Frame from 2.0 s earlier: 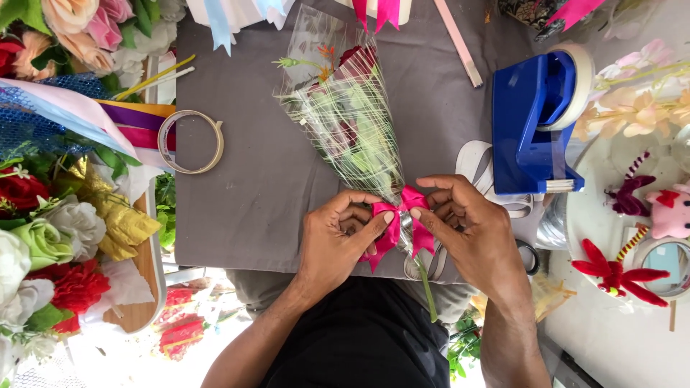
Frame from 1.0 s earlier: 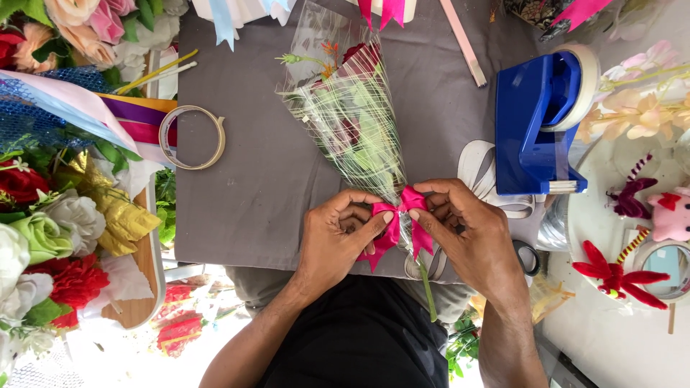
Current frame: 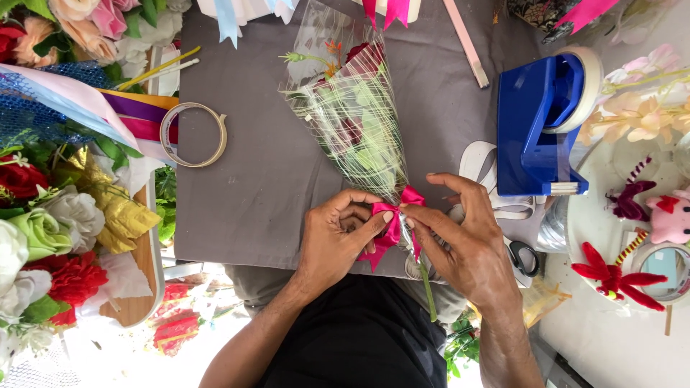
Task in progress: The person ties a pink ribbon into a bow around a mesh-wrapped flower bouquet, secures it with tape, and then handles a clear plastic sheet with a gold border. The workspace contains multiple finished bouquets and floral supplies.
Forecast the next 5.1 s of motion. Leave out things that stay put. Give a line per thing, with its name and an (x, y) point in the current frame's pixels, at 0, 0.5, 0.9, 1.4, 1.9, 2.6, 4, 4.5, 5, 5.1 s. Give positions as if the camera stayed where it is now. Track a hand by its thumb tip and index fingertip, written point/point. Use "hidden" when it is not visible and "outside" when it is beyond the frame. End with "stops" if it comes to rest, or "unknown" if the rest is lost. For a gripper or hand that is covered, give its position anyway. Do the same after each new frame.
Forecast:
right hand: (414, 217)/(406, 214) (404, 217)/(397, 207) (396, 219)/(393, 202) (394, 236)/(399, 205) (417, 239)/(438, 212) (427, 229)/(412, 220) (420, 222)/(393, 201) (418, 210)/(396, 193) (426, 218)/(400, 204) (431, 225)/(409, 213)

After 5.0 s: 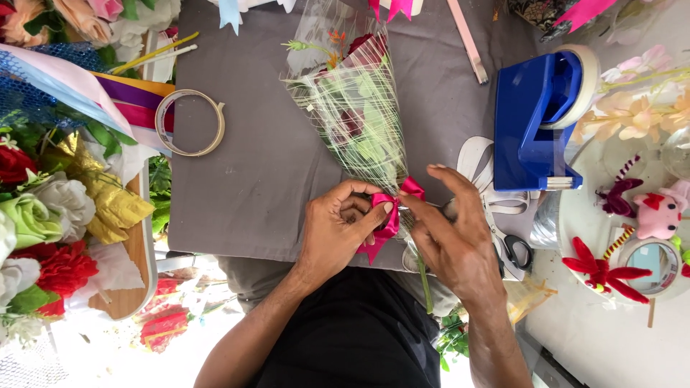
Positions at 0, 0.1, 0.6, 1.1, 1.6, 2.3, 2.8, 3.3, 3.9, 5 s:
wrapped rose bouquet with pink bow: (362, 125) (360, 126) (363, 128) (364, 133) (360, 136) (352, 163) (237, 223) outside outside hidden
left hand: (389, 206)/(384, 199) (390, 206)/(384, 200) (390, 208)/(384, 197) (391, 208)/(380, 199) (387, 211)/(368, 195) (404, 312)/(405, 293) (367, 348)/(372, 330) outside (91, 383)/(107, 372) (230, 269)/(232, 275)
right hand: (428, 211)/(404, 197) (433, 218)/(412, 206) (433, 232)/(412, 220) (425, 232)/(409, 215) (426, 279)/(442, 264) (396, 319)/(390, 313) (363, 348)/(355, 338) outside/(216, 375) (250, 355)/(241, 333) (270, 312)/(271, 296)

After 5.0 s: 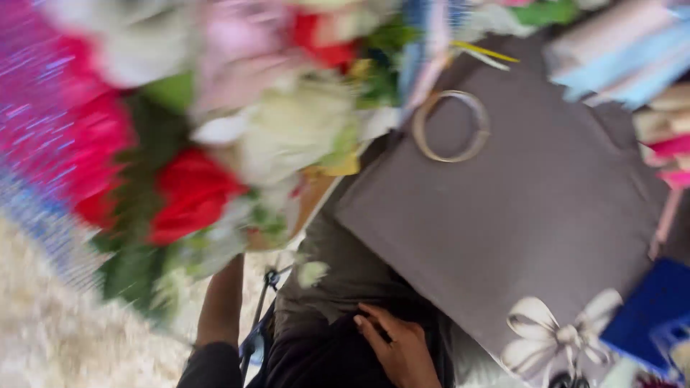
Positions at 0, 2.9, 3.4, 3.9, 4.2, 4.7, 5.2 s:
clear plastic sheet with gold border: hidden outside outside outside outside (569, 302) (573, 293)
right hand: (359, 325)/(359, 307) outside unknown

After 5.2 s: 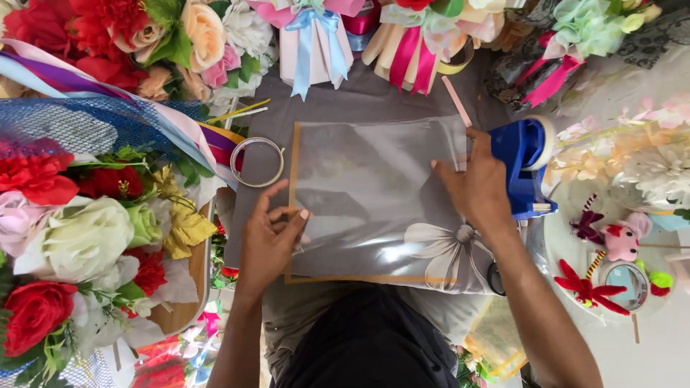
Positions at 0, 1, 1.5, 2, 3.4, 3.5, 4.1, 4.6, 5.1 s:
clear plastic sheet with gold border: (377, 200) (367, 196) (368, 209) (366, 228) (387, 248) (389, 250) (377, 218) (382, 195) (381, 179)
left hand: (305, 214)/(286, 181) (304, 205)/(279, 174) (309, 219)/(282, 183) (315, 268)/(315, 257) (304, 286)/(313, 281) (301, 290)/(307, 285) (365, 314)/(366, 304) (400, 290)/(411, 289) (415, 295)/(424, 293)
right hand: (435, 165)/(463, 133) (445, 288)/(449, 258) (431, 304)/(439, 275) (423, 315)/(418, 318) (445, 302)/(446, 309) (456, 293)/(456, 303) (462, 190)/(468, 177) (425, 268)/(428, 251) (428, 239)/(428, 221)

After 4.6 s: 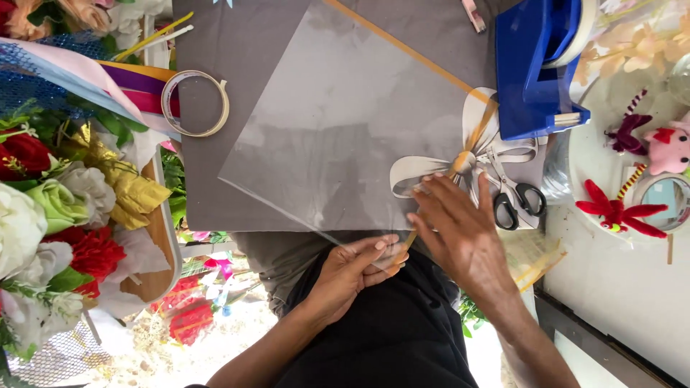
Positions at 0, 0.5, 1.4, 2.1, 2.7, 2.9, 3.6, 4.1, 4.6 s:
clear plastic sheet with gold border: (354, 129) (350, 109) (355, 130) (378, 120) (391, 129) (389, 127) (391, 128) (387, 128) (385, 127)
pink flower stem with green leaves: (478, 311) (478, 311) (478, 311) (478, 311) (478, 311) (478, 311) (463, 313) (486, 317) (499, 324)
left hand: (383, 243)/(400, 237) (402, 246)/(415, 239) (405, 247)/(416, 250) (423, 270)/(423, 251) (431, 255)/(423, 242) stops
right hand: (412, 215)/(414, 194) (413, 180)/(413, 157) (434, 204)/(434, 188) (543, 330)/(528, 333) (444, 326)/(444, 335) (464, 313)/(467, 315) (432, 318)/(428, 320) (467, 320)/(452, 323) (480, 330)/(458, 337)

